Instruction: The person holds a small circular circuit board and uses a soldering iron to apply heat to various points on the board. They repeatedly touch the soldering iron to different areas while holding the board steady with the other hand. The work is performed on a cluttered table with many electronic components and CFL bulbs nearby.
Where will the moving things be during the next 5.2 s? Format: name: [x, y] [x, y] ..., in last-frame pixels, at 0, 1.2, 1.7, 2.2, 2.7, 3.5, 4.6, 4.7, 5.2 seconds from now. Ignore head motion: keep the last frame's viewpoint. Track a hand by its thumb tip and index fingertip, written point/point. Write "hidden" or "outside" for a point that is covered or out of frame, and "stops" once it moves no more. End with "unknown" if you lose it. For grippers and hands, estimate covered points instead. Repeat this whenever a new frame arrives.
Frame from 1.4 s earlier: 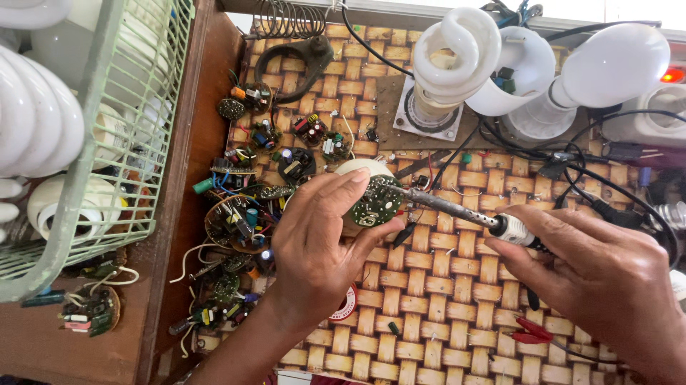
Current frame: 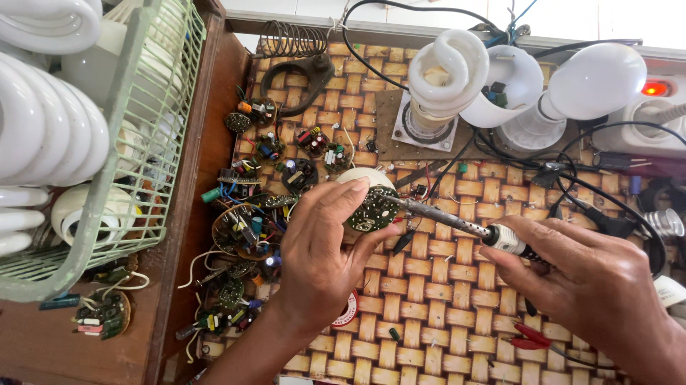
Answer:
soldering iron: [492, 235] [504, 224] [502, 225] [500, 224] [496, 223] [499, 225] [517, 227] [515, 222] [506, 224]
right hand: [488, 252]/[507, 225] [503, 235]/[520, 212] [495, 235]/[516, 218] [498, 235]/[517, 217] [495, 236]/[502, 206] [495, 235]/[512, 219] [515, 237]/[529, 210] [515, 232]/[528, 207] [504, 237]/[522, 213]

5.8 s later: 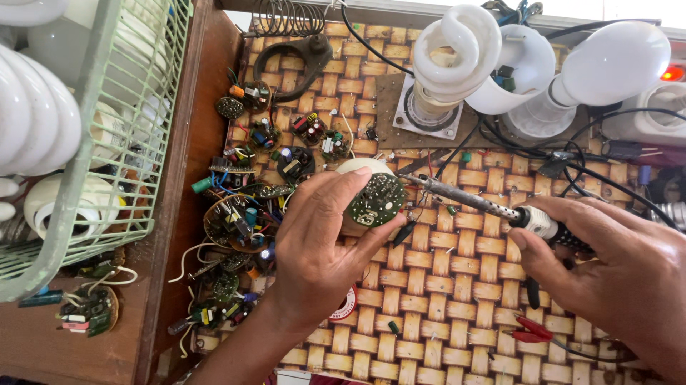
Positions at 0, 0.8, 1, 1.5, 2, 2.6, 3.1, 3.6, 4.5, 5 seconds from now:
round green circuit board on white bulb base: [375, 198] [379, 202] [379, 203] [381, 197] [386, 198] [389, 194] [404, 183] [404, 189] stops
soldering iron: [520, 217] [521, 220] [519, 221] [517, 224] [526, 216] [524, 217] [551, 203] [537, 212] [528, 220] [526, 221]
left hand: [402, 216]/[363, 175] [408, 223]/[372, 175] [413, 222]/[373, 176] [418, 220]/[370, 174] [425, 223]/[381, 171] [429, 208]/[382, 168] [446, 209]/[397, 158] [440, 218]/[400, 164] [435, 210]/[396, 171] [436, 209]/[395, 169]
right hand: [520, 225]/[535, 202] [520, 227]/[540, 206] [517, 231]/[535, 209] [512, 233]/[531, 205] [529, 229]/[542, 202] [522, 226]/[540, 203] [553, 215]/[563, 195] [538, 226]/[557, 197] [528, 232]/[542, 206] [529, 229]/[536, 206]

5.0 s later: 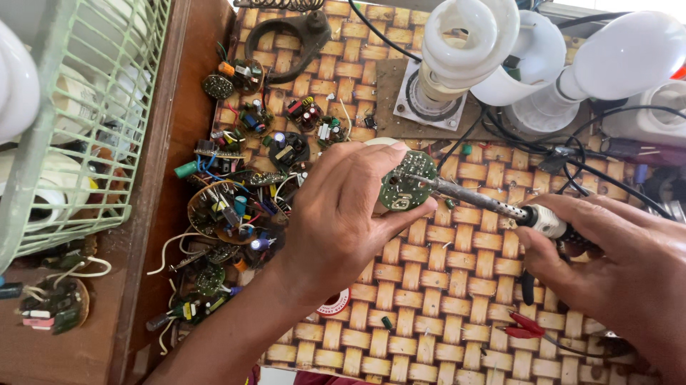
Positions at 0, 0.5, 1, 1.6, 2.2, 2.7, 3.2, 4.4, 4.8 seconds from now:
left hand: [439, 202]/[401, 157] [439, 202]/[401, 154] [439, 200]/[402, 153] [438, 202]/[404, 153] [437, 199]/[403, 152] [437, 201]/[405, 152] [431, 204]/[410, 145] [439, 210]/[414, 143] [439, 209]/[418, 143]
right hand: [530, 225]/[538, 201] [523, 225]/[543, 199] [522, 221]/[541, 200] [520, 224]/[540, 206] [520, 225]/[539, 205] [522, 224]/[541, 207] [525, 233]/[541, 207] stops

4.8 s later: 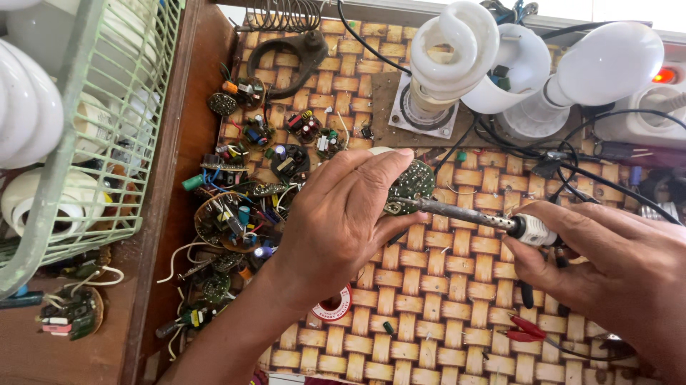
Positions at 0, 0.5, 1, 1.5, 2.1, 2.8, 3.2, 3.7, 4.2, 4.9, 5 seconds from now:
soldering iron: [517, 226] [515, 226] [515, 226] [541, 223] [523, 224] [522, 224] [521, 225] [521, 225] [516, 232] [512, 229] [512, 229]
right hand: [514, 241]/[531, 210] [508, 238]/[529, 211] [514, 257]/[524, 218] [535, 232]/[550, 210] [515, 233]/[535, 210] [518, 246]/[539, 206] [520, 259]/[530, 216] [521, 254]/[537, 214] [515, 245]/[531, 219] [504, 242]/[527, 217] [506, 248]/[526, 216]

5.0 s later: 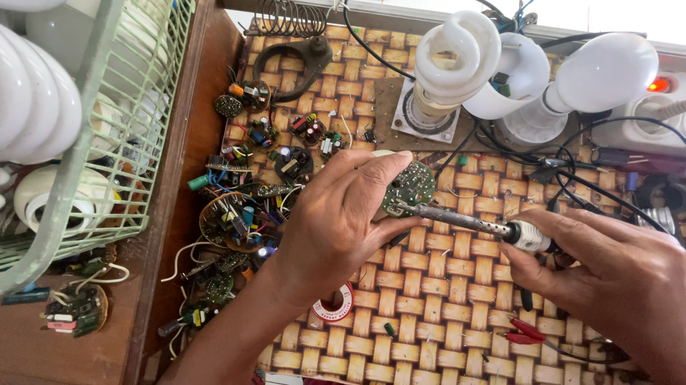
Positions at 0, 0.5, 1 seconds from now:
soldering iron: [511, 232] [511, 234] [524, 226]
right hand: [506, 251]/[526, 220] [506, 253]/[529, 230] [521, 232]/[538, 207]

